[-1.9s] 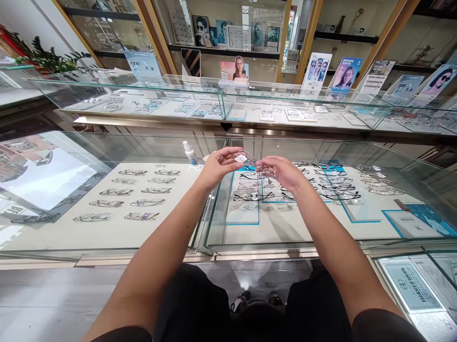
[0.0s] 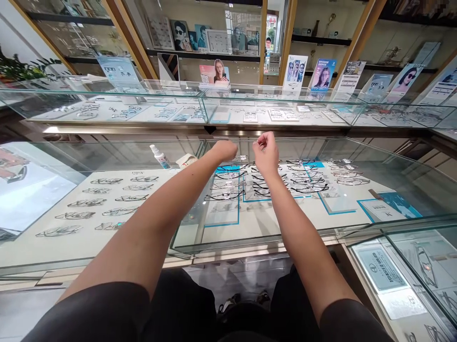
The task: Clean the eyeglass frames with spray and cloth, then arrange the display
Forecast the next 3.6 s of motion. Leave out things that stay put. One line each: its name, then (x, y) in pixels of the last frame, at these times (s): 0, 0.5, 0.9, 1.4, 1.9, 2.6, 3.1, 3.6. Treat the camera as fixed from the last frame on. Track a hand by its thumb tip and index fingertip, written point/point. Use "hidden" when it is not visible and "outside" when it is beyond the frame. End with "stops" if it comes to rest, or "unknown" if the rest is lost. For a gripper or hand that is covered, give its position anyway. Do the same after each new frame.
white display case drawer: hidden hidden (256, 271) (264, 264) (262, 273) stops
left hand: (231, 159)/(230, 159) (247, 261)/(246, 259) (223, 256)/(224, 255) (227, 251)/(227, 255) (229, 330)/(233, 322) (203, 281)/(196, 248) (200, 286)/(193, 251) (204, 282)/(197, 250)
right hand: (255, 144)/(258, 142) (261, 160)/(258, 158) (299, 260)/(298, 264) (331, 288)/(331, 285) (367, 258)/(362, 255) (358, 158)/(351, 162) (339, 144)/(341, 157) (344, 137)/(343, 153)

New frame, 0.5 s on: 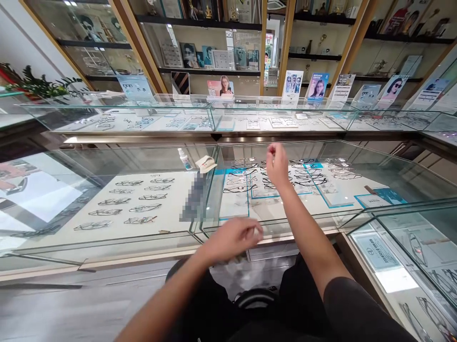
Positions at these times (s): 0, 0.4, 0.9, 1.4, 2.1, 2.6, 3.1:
left hand: (263, 233)/(261, 235) (236, 245)/(236, 246) (239, 242)/(239, 246) (248, 297)/(250, 295) (226, 255)/(218, 231) stops
right hand: (270, 156)/(267, 155) (304, 238)/(303, 241) (332, 257)/(332, 256) (359, 232)/(356, 231) (351, 155)/(345, 159) (335, 144)/(337, 156) (337, 138)/(338, 151)

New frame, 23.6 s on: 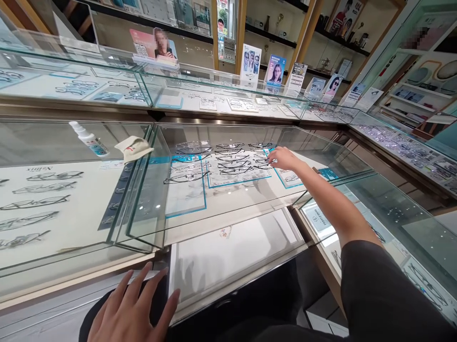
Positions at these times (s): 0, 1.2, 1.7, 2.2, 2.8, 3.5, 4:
dark-framed eyeglasses: (263, 165) (267, 206) (267, 199) stops
dark-framed eyeglasses: (262, 159) (266, 200) (265, 192) (266, 190) (263, 184) stops
right hand: (271, 165)/(269, 166) (273, 202)/(273, 204) (271, 195)/(270, 197) (271, 194)/(272, 196) (264, 193)/(261, 186) (261, 182)/(255, 186) (269, 153)/(267, 155)

